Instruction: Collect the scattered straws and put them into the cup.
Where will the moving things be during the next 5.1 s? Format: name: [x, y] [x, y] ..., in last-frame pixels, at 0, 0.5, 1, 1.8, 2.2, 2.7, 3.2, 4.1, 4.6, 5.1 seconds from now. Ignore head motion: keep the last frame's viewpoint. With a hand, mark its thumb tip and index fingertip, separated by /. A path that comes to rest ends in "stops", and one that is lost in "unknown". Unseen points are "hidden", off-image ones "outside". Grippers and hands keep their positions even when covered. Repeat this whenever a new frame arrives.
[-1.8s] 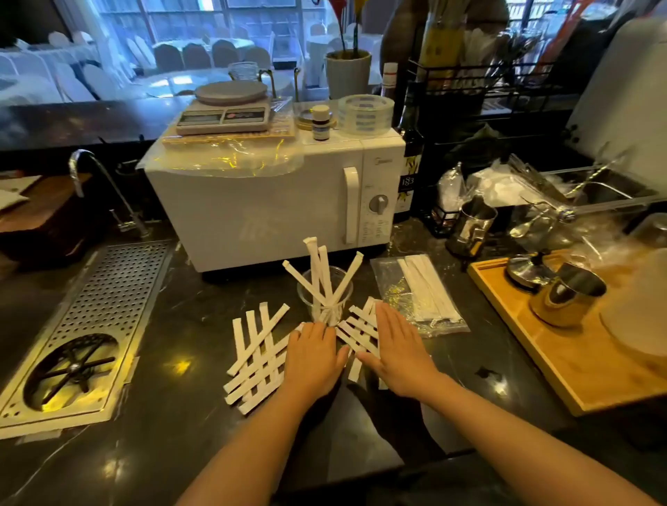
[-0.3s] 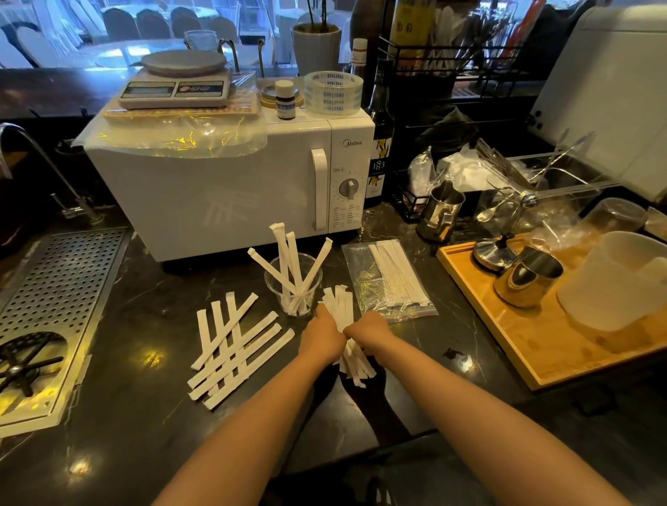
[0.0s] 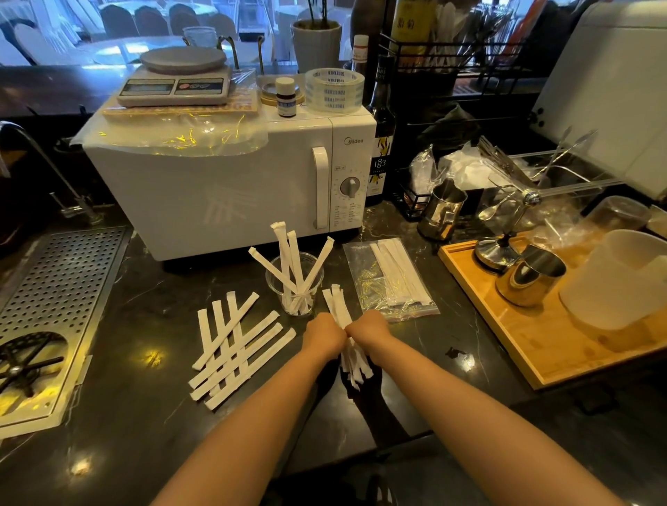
bunch of paper-wrapped straws: [346, 334] [348, 332] [358, 297] [272, 256] [194, 277] [149, 319] [141, 353] [150, 350] [145, 352] [136, 350]
bunch of paper-wrapped straws: [236, 349] [236, 349] [236, 349] [236, 349] [236, 349] [236, 349] [229, 351] [234, 352] [237, 349] [204, 316]
left hand: [340, 336]/[337, 335] [339, 336]/[341, 339] [344, 303]/[358, 298] [282, 224]/[299, 233] [197, 245]/[213, 258] [153, 282]/[158, 303] [143, 312]/[147, 335] [156, 309]/[155, 332] [150, 310]/[149, 335] [147, 310]/[143, 333]
right hand: [348, 333]/[355, 332] [345, 332]/[351, 330] [348, 296]/[344, 298] [263, 247]/[249, 254] [193, 287]/[190, 291] [226, 349]/[182, 293] [264, 364]/[189, 345] [233, 344]/[219, 342] [239, 342]/[234, 344] [223, 324]/[222, 323]

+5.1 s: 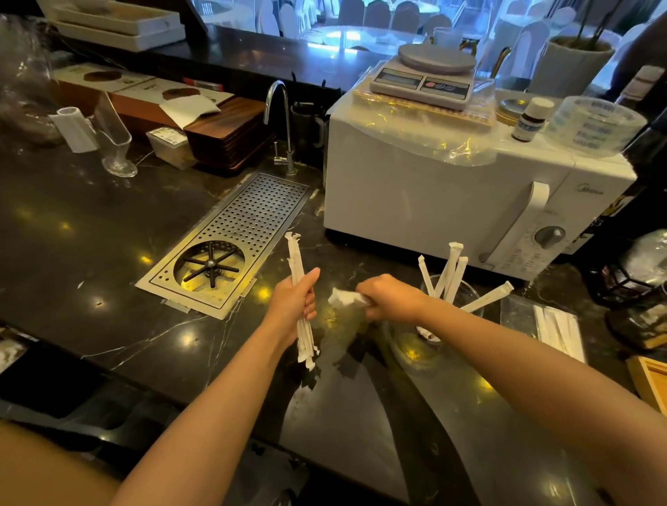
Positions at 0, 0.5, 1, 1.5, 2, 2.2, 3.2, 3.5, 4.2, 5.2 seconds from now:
bunch of paper-wrapped straws: [301, 299] [332, 285] [361, 294] [367, 293] [380, 295] [387, 299] [394, 284] [459, 244] [471, 282] hidden
bunch of paper-wrapped straws: [360, 299] [368, 278] [375, 293] [373, 294] [387, 296] [392, 300] [402, 285] [469, 246] [481, 284] hidden
left hand: [318, 270]/[310, 288] [348, 253]/[354, 278] [392, 269]/[382, 262] [386, 275]/[389, 269] [397, 284]/[407, 282] [396, 301]/[405, 290] [406, 281]/[421, 272] [470, 236]/[489, 223] [495, 267]/[502, 252] [451, 257]/[452, 235]
right hand: [364, 312]/[369, 313] [356, 278]/[358, 275] [364, 289]/[363, 278] [366, 299]/[371, 276] [366, 291]/[381, 260] [366, 290]/[376, 271] [380, 266]/[384, 254] [446, 220]/[455, 207] [473, 252]/[474, 237] [454, 281]/[466, 239]

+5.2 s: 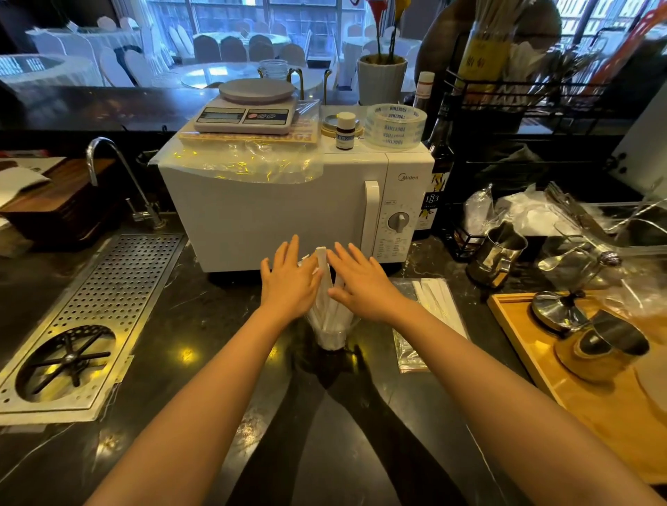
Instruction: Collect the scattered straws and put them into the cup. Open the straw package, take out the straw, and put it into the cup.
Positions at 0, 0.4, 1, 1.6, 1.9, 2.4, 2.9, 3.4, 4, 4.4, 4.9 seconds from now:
clear plastic zip bag: [428, 321] [428, 321] [428, 321] [428, 321] [428, 321] [434, 316] [464, 306] stops
left hand: [318, 267]/[316, 245] [320, 256]/[313, 217] [415, 267]/[411, 225] [447, 359]/[444, 322] [451, 374]/[445, 345] [447, 348]/[436, 349] [476, 286]/[472, 299] [496, 275]/[492, 291] [485, 279]/[482, 291] [484, 280]/[487, 298] [481, 275]/[482, 290]
right hand: [326, 287]/[327, 246] [335, 282]/[344, 236] [410, 272]/[429, 231] [458, 333]/[484, 310] [458, 353]/[479, 333] [465, 350]/[473, 348] [489, 280]/[491, 292] [464, 293]/[481, 295] [470, 289]/[472, 297] [472, 290]/[466, 297] [472, 282]/[469, 291]

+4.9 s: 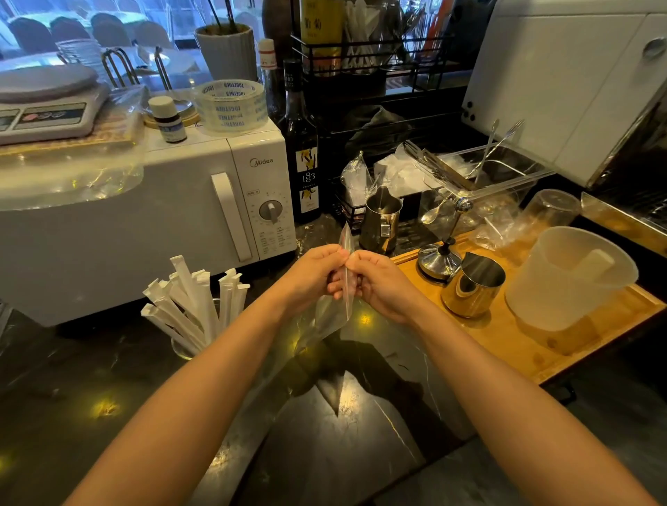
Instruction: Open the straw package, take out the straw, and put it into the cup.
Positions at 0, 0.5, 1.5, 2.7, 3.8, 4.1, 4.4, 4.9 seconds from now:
clear plastic zip bag: [341, 287] [343, 295] [310, 301] [227, 280] [127, 248] [116, 234] [104, 189] [187, 167]
stack of white wrapped straws: hidden [342, 284] [317, 306] [262, 257] [211, 307] stops
left hand: [349, 252]/[350, 268] [339, 267]/[337, 277] [318, 243]/[305, 245] [212, 250]/[230, 243] [168, 264]/[156, 225] [148, 240]/[145, 217] [136, 197]/[127, 189] [186, 142]/[159, 135]
right hand: [344, 261]/[339, 272] [354, 255]/[360, 264] [377, 260]/[369, 276] [242, 237]/[228, 224] [156, 241]/[123, 194] [158, 225]/[129, 178] [167, 191]/[146, 145] [264, 166]/[245, 157]

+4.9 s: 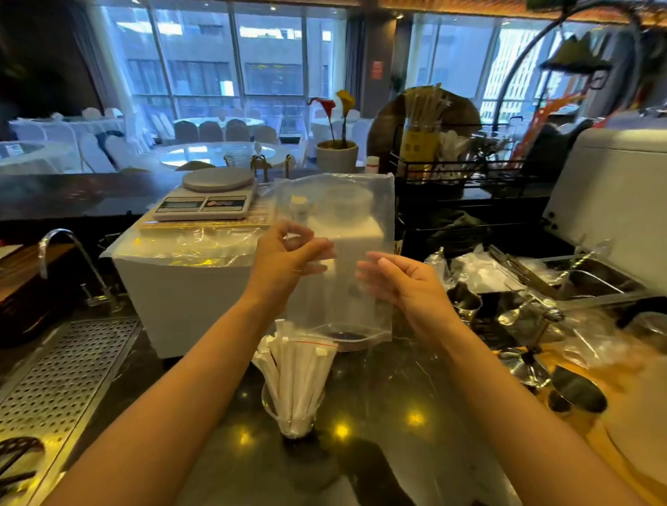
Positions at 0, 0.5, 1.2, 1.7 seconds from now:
clear plastic zip bag: [336, 261] [422, 318] [407, 395] [402, 398]
left hand: [327, 239]/[312, 233] [395, 299]/[376, 281] [381, 410]/[379, 386] [380, 405]/[371, 380]
right hand: [376, 260]/[364, 253] [463, 309]/[450, 320] [433, 385]/[429, 369] [434, 395]/[430, 387]

